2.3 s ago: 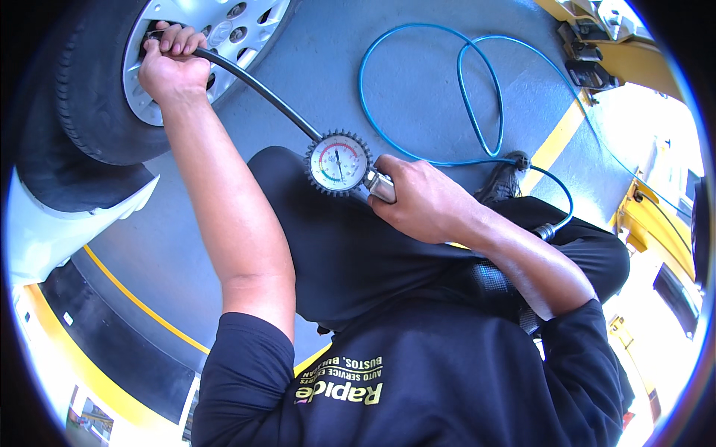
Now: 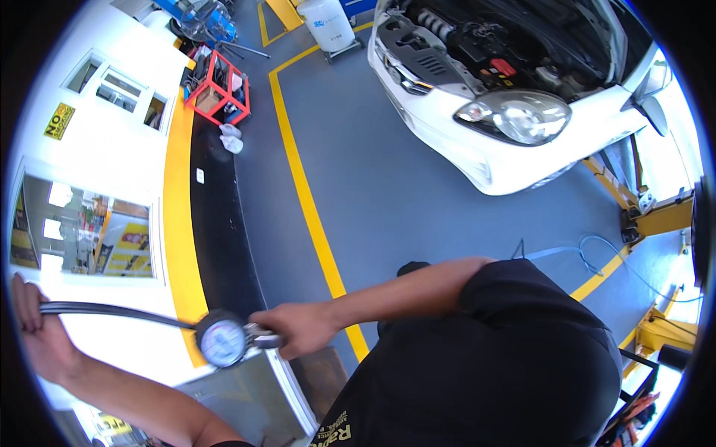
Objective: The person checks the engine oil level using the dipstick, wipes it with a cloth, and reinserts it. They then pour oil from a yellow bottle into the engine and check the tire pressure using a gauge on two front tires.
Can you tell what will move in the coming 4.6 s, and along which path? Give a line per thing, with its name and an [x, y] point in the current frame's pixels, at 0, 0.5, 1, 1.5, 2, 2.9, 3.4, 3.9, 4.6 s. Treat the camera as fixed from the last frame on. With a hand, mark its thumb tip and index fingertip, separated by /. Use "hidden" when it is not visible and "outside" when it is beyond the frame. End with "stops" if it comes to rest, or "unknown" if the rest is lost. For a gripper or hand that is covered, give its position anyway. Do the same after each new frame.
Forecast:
tire inflator with dial gauge and hose: [223, 340] [73, 187] [199, 54] [286, 22] [342, 15] [391, 9] [395, 15] [387, 18] [393, 25]
right hand: [285, 355]/[264, 334] [102, 201]/[100, 191] [207, 75]/[209, 68] [292, 45]/[301, 39] [338, 33]/[346, 31] [383, 18]/[390, 21] [385, 23]/[392, 27] [380, 25]/[386, 27] [388, 24]/[391, 27]

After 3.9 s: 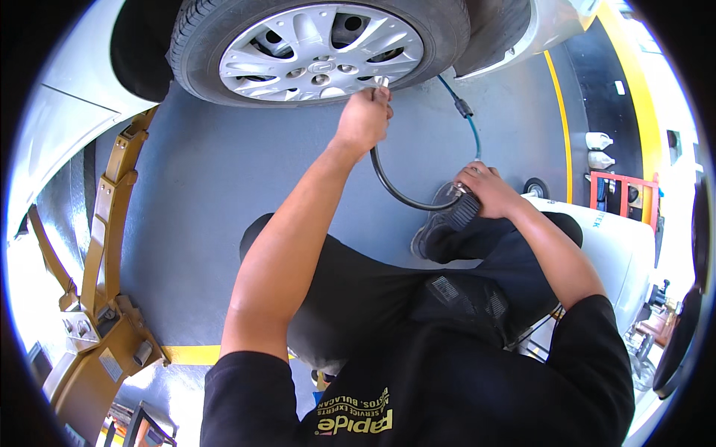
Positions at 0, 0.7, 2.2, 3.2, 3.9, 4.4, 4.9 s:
tire inflator with dial gauge and hose: [462, 209] [419, 215] [367, 210] [340, 209] [334, 205] stops
left hand: [382, 88]/[386, 102] [312, 112]/[322, 123] [242, 78]/[258, 83] [235, 71]/[246, 81] [230, 74]/[240, 82] stops
right hand: [470, 207]/[458, 183] [440, 213]/[432, 195] [408, 209]/[400, 188] [386, 213]/[386, 197] [389, 202]/[391, 194] stops

